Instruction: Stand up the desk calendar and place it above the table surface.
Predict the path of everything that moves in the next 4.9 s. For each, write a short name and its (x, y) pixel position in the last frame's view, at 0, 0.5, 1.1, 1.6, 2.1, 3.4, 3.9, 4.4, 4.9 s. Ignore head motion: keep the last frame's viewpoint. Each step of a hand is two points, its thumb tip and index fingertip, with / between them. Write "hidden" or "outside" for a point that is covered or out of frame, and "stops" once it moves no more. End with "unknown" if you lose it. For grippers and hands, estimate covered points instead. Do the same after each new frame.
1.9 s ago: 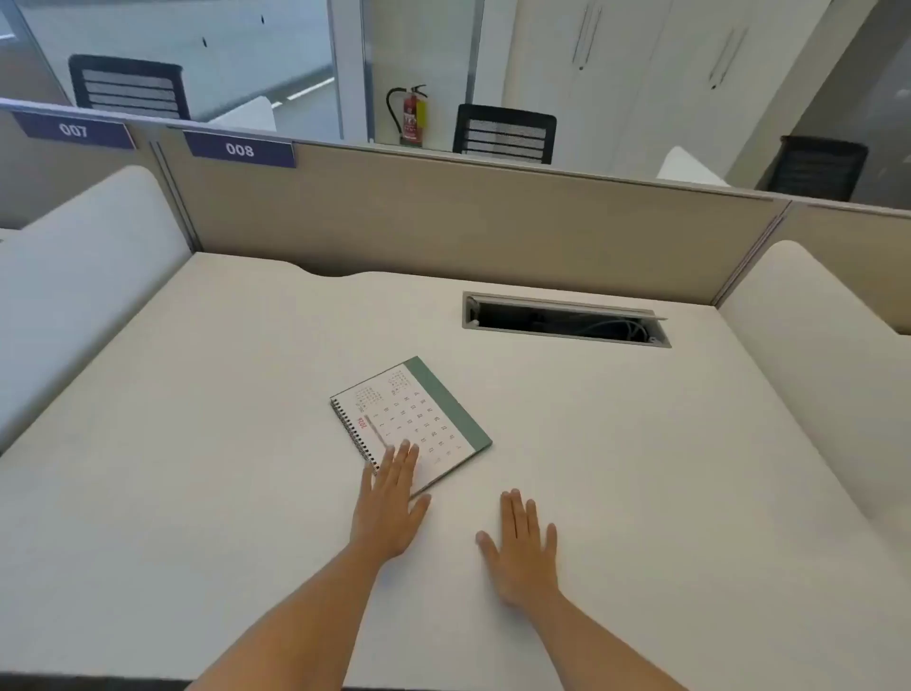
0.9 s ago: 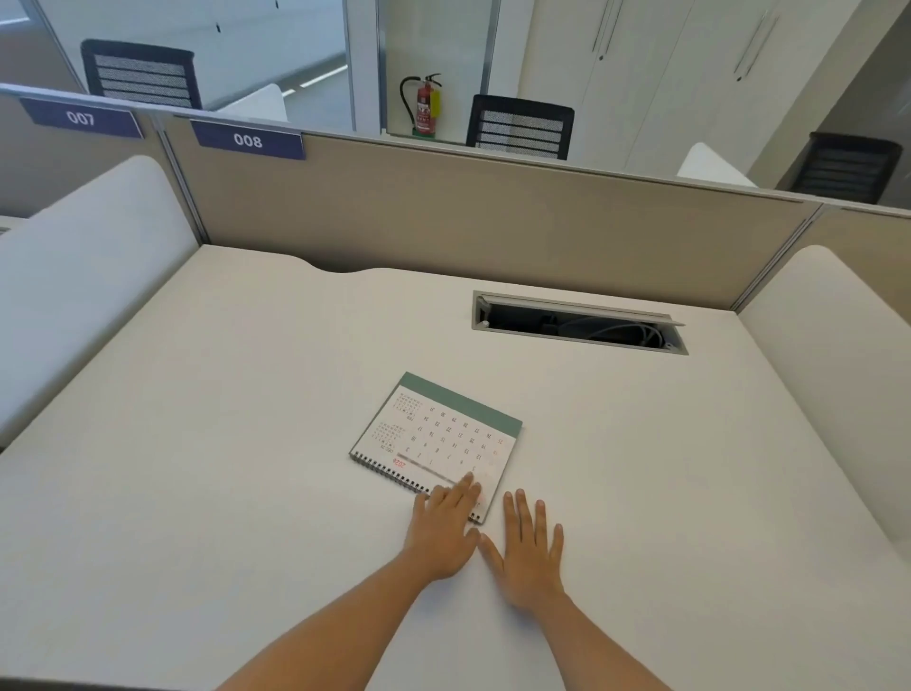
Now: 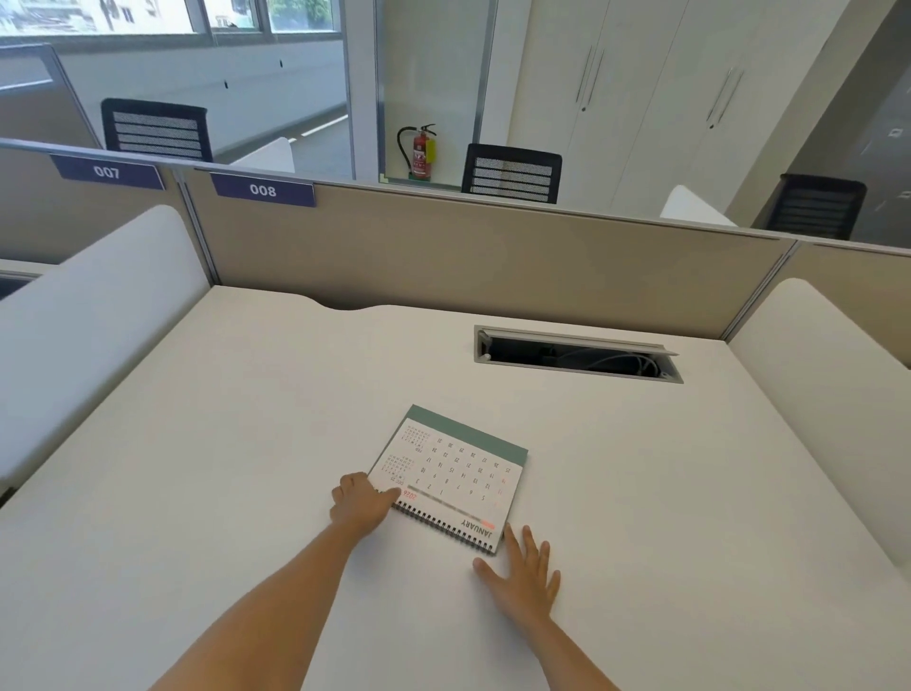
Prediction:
spiral-bound desk calendar: (447, 477) (469, 451) (483, 449) (479, 467) (484, 467) (441, 422) (411, 348) (419, 341) (418, 339)
left hand: (397, 490)/(366, 481) (394, 439)/(394, 440) (424, 409)/(413, 415) (418, 417)/(398, 407) (409, 419)/(416, 427) (379, 404)/(387, 423) (358, 333)/(371, 355) (367, 326)/(376, 353) (366, 337)/(363, 353)
right hand: (477, 560)/(508, 524) (520, 485)/(529, 487) (573, 439)/(569, 457) (568, 434)/(568, 457) (569, 440)/(559, 477) (480, 465)/(488, 440) (454, 380)/(460, 371) (457, 366)/(466, 359) (450, 370)/(464, 361)

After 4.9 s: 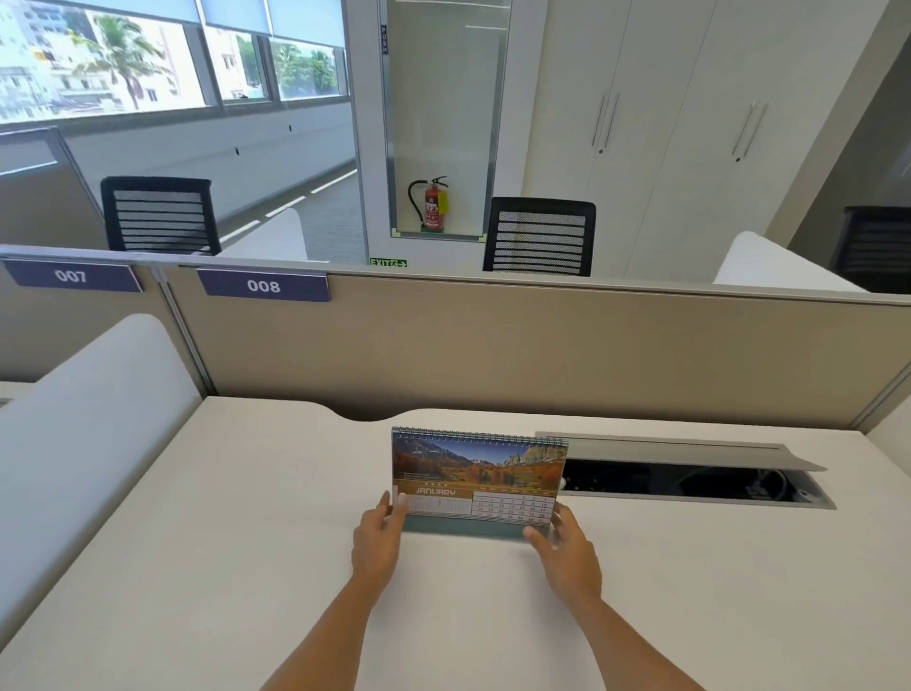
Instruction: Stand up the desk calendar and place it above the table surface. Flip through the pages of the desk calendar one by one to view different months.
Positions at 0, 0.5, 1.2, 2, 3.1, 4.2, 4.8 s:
left hand: (406, 491)/(399, 498) (396, 644)/(385, 598) outside/(378, 646) stops
right hand: (525, 527)/(541, 506) (519, 553)/(554, 511) (521, 568)/(537, 528) (585, 388)/(530, 387) (522, 551)/(537, 507) (621, 413)/(546, 402) (534, 526)/(560, 495)

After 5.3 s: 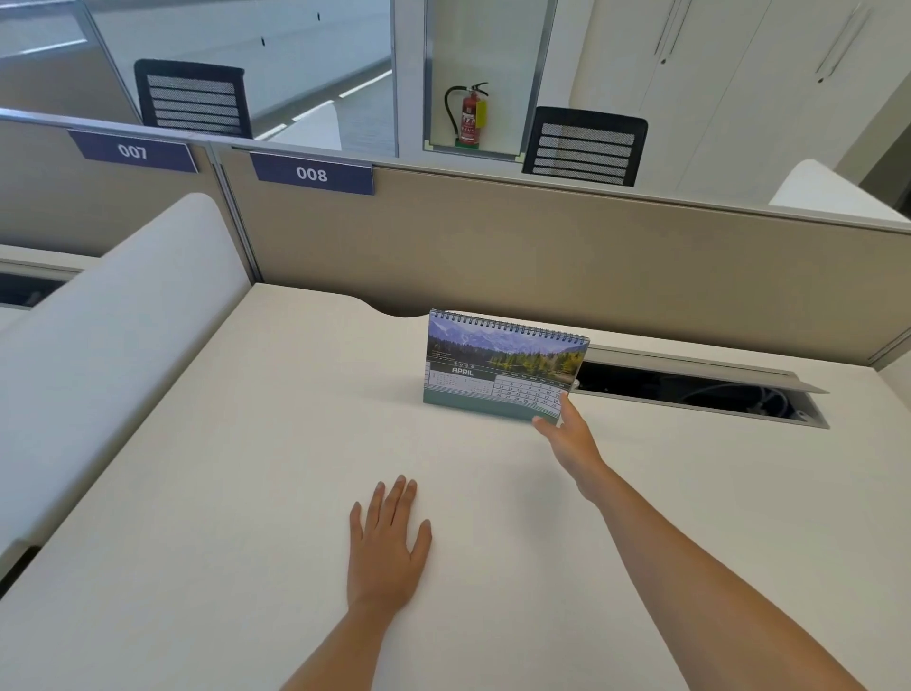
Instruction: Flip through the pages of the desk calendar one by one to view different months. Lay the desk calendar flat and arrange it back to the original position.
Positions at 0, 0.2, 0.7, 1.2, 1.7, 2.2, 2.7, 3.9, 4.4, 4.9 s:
left hand: (420, 524)/(410, 484) (421, 523)/(410, 483) (422, 524)/(410, 484) (421, 525)/(411, 484) (422, 525)/(410, 484) (422, 523)/(410, 483) (432, 473)/(410, 442) (411, 346)/(445, 381) (466, 288)/(467, 300) (464, 337)/(455, 303)
right hand: (532, 415)/(560, 391) (528, 417)/(560, 391) (542, 421)/(557, 410) (591, 370)/(571, 365) (536, 338)/(543, 314) (535, 363)/(547, 320) (529, 424)/(570, 381) (632, 360)/(566, 381) (559, 336)/(565, 320) (549, 386)/(568, 327)

